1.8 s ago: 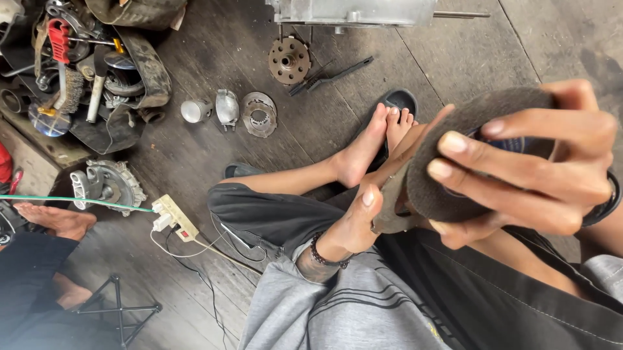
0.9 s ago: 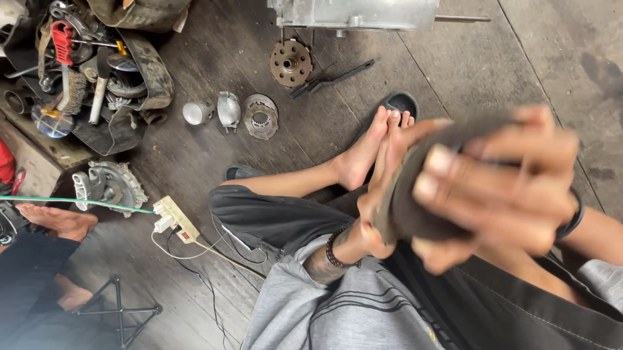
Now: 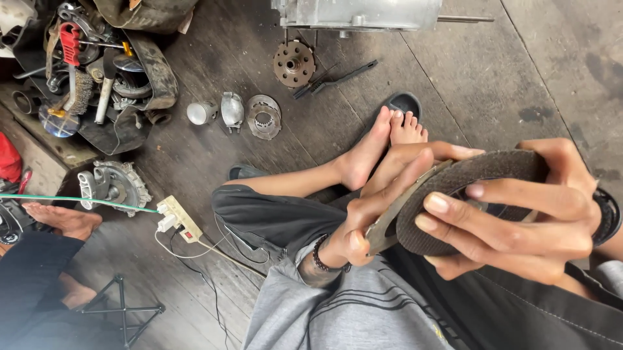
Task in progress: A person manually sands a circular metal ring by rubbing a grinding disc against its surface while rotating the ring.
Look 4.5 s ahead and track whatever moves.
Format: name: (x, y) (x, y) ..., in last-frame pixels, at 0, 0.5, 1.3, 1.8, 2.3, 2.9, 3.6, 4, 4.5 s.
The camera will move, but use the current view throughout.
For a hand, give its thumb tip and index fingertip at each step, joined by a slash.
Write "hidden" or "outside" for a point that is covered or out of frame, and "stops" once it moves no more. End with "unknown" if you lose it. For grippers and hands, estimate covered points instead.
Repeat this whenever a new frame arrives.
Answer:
dark grinding disc: (471, 201) (487, 171) (466, 202) (483, 176) (469, 175) (451, 178) (457, 172) (473, 165) (453, 194)
flat metal ring with tabs: (394, 212) (397, 203) (390, 209) (395, 206) (388, 211) (379, 204) (387, 206) (388, 208) (395, 216)
left hand: (368, 237)/(433, 154) (366, 228)/(438, 150) (385, 235)/(443, 151) (369, 230)/(435, 151) (392, 214)/(440, 144) (373, 212)/(426, 132) (406, 203)/(422, 139) (370, 208)/(400, 148) (416, 222)/(402, 188)
right hand: (427, 241)/(425, 213) (432, 239)/(430, 204) (427, 242)/(425, 208) (421, 247)/(421, 207) (424, 225)/(417, 197) (414, 227)/(405, 199) (422, 243)/(415, 198) (433, 219)/(433, 178) (431, 259)/(421, 209)

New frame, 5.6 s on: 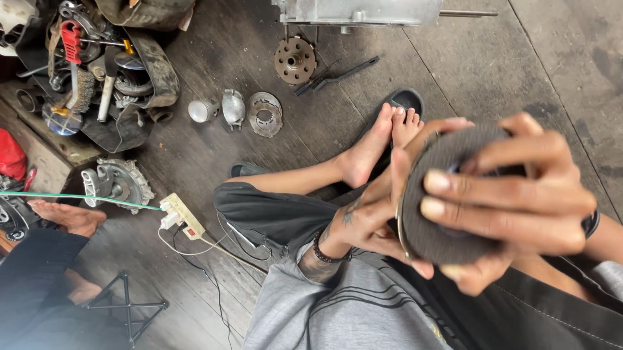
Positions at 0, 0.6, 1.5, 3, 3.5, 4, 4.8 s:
dark grinding disc: (461, 194) (453, 197) (457, 225) (462, 190) (459, 193) (454, 205) (460, 186)
flat metal ring with tabs: (401, 202) (404, 159) (414, 171) (393, 221) (390, 215) (397, 194) (383, 200)
left hand: (436, 268)/(423, 160) (428, 215)/(437, 133) (407, 192)/(419, 120) (410, 253)/(415, 163) (394, 273)/(418, 185) (394, 274)/(429, 182) (361, 256)/(426, 159)
right hand: (445, 255)/(429, 209) (448, 271)/(425, 220) (461, 284)/(433, 231) (437, 243)/(421, 197) (440, 246)/(424, 200) (436, 251)/(414, 216) (418, 226)/(408, 207)

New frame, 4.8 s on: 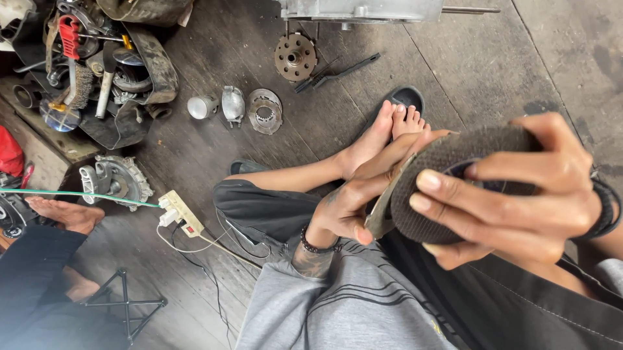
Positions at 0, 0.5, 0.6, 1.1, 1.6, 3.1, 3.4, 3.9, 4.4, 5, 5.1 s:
dark grinding disc: (467, 185) (455, 191) (460, 176) (462, 175) (459, 177) (431, 188) (434, 198) (450, 163) (450, 171) (600, 112) (595, 116)
flat metal ring with tabs: (387, 197) (380, 226) (383, 216) (382, 209) (382, 208) (398, 139) (401, 142) (388, 192) (385, 206) (394, 169) (390, 167)
left hand: (363, 254)/(432, 156) (387, 221)/(427, 146) (377, 215)/(428, 141) (361, 212)/(435, 137) (367, 208)/(436, 140) (382, 228)/(414, 92) (392, 199)/(397, 97) (405, 203)/(402, 130) (399, 201)/(428, 135) (359, 171)/(384, 172) (370, 135)/(431, 120)
right hand: (422, 225)/(413, 205) (419, 227)/(407, 199) (425, 216)/(409, 198) (416, 218)/(404, 201) (422, 206)/(401, 197) (428, 260)/(404, 205) (425, 257)/(401, 208) (431, 245)/(410, 193) (423, 238)/(409, 197) outside/(615, 77) outside/(600, 86)

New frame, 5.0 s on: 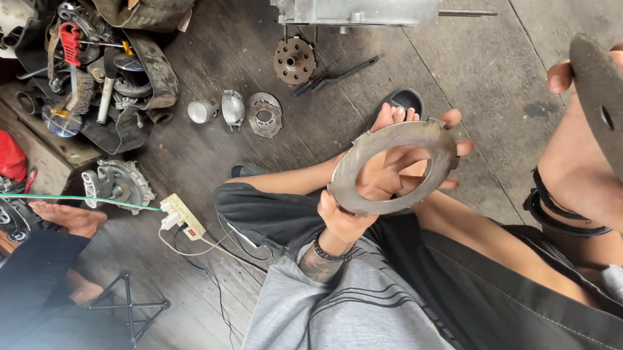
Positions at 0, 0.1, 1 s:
dark grinding disc: (602, 107) (597, 111) (462, 153)
left hand: (358, 171)/(384, 172) (369, 133)/(430, 118) (329, 184)/(389, 107)
right hand: outside/(617, 70) outside/(601, 80) (421, 186)/(421, 151)

